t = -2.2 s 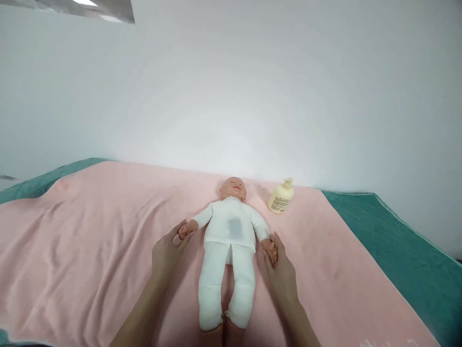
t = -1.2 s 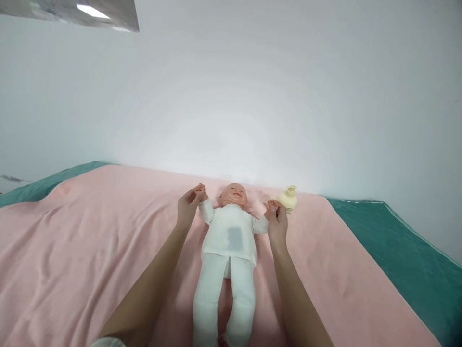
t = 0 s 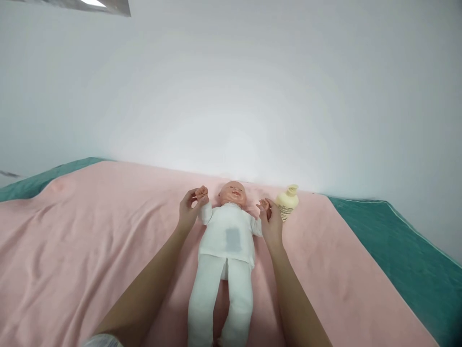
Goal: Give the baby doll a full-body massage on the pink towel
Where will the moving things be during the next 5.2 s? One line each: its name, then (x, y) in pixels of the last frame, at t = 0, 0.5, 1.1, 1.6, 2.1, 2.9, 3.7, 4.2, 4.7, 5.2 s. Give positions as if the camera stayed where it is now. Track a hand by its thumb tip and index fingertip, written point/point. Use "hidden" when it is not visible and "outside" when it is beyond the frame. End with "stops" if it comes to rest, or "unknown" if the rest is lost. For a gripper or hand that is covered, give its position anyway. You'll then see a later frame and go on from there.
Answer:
left hand: (205, 196)/(202, 192) (177, 246)/(175, 238) (182, 222)/(180, 210) (209, 183)/(211, 187) (211, 187)/(212, 191) (185, 221)/(180, 213) (180, 236)/(176, 223) (171, 209)/(173, 207) (167, 208)/(173, 208) (172, 213)/(174, 208)
right hand: (263, 206)/(265, 198) (270, 266)/(276, 249) (280, 231)/(279, 222) (264, 193)/(256, 196) (257, 195)/(255, 196) (266, 241)/(272, 225) (271, 254)/(274, 241) (289, 230)/(285, 226) (291, 227)/(286, 225) (288, 229)/(288, 225)

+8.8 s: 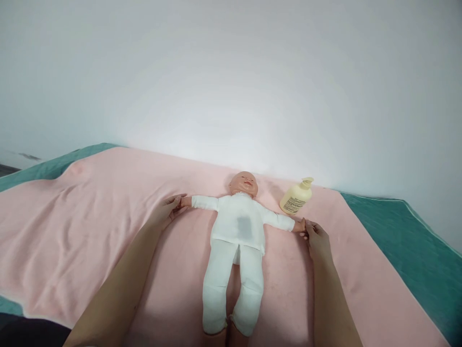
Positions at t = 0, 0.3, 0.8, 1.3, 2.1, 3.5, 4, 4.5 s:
left hand: (181, 197)/(186, 194) (182, 198)/(185, 192) (185, 199)/(187, 195) (180, 197)/(185, 194) (184, 198)/(186, 195) (170, 311)/(168, 299) outside/(190, 329) outside/(193, 320)
right hand: (303, 218)/(302, 222) (302, 219)/(303, 217) (301, 218)/(302, 221) (304, 219)/(303, 218) (303, 218)/(303, 224) (302, 218)/(301, 220) (304, 217)/(302, 219) (298, 217)/(303, 208)

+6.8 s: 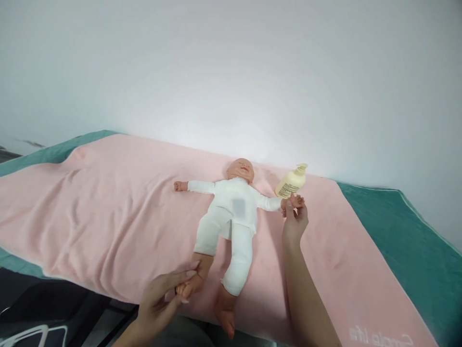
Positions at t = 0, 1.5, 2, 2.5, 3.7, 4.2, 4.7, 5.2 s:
left hand: (187, 290)/(192, 272) (202, 317)/(209, 296) (199, 318)/(207, 302) (189, 289)/(197, 279) (201, 289)/(210, 273) (191, 311)/(206, 300) (187, 306)/(199, 294) (203, 243)/(205, 226)
right hand: (289, 201)/(294, 197) (295, 201)/(292, 203) (294, 202)/(293, 205) (277, 203)/(286, 197) (286, 202)/(292, 199) (294, 203)/(294, 207) (294, 202)/(296, 205) (251, 219)/(240, 212)

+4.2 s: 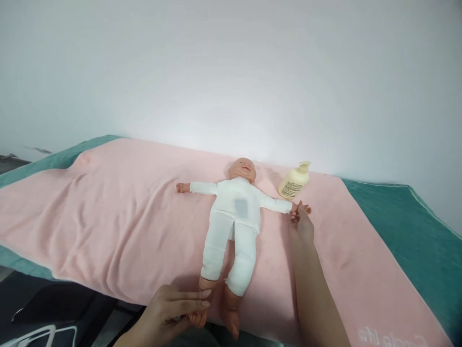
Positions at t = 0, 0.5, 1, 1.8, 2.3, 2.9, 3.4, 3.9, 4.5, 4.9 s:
left hand: (195, 312)/(210, 301) (191, 308)/(203, 296) (206, 244)/(207, 227) (207, 305)/(217, 279) (202, 313)/(210, 298) (196, 268)/(199, 251) (223, 236)/(225, 220) (203, 297)/(215, 284) (200, 315)/(212, 304) (196, 280)/(202, 269)
right hand: (298, 202)/(297, 206) (297, 200)/(299, 203) (253, 219)/(242, 212) (288, 200)/(296, 196) (298, 203)/(299, 202) (255, 216)/(253, 207) (253, 219)/(244, 212) (287, 202)/(295, 196) (297, 201)/(296, 201) (281, 204)/(290, 197)

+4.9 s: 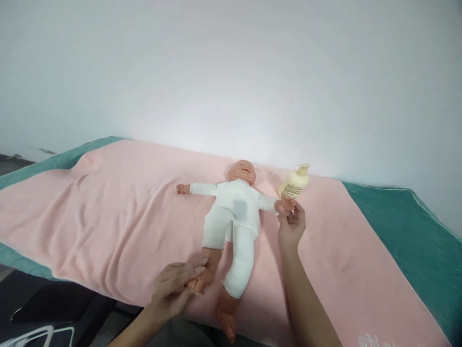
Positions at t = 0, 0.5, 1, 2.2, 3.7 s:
left hand: (193, 282)/(199, 270) (210, 229)/(213, 214) (199, 283)/(207, 271) (216, 260)/(220, 246) (198, 312)/(207, 299)
right hand: (280, 206)/(289, 199) (251, 222)/(240, 215) (282, 205)/(291, 199) (260, 216)/(259, 205) (296, 204)/(298, 210)

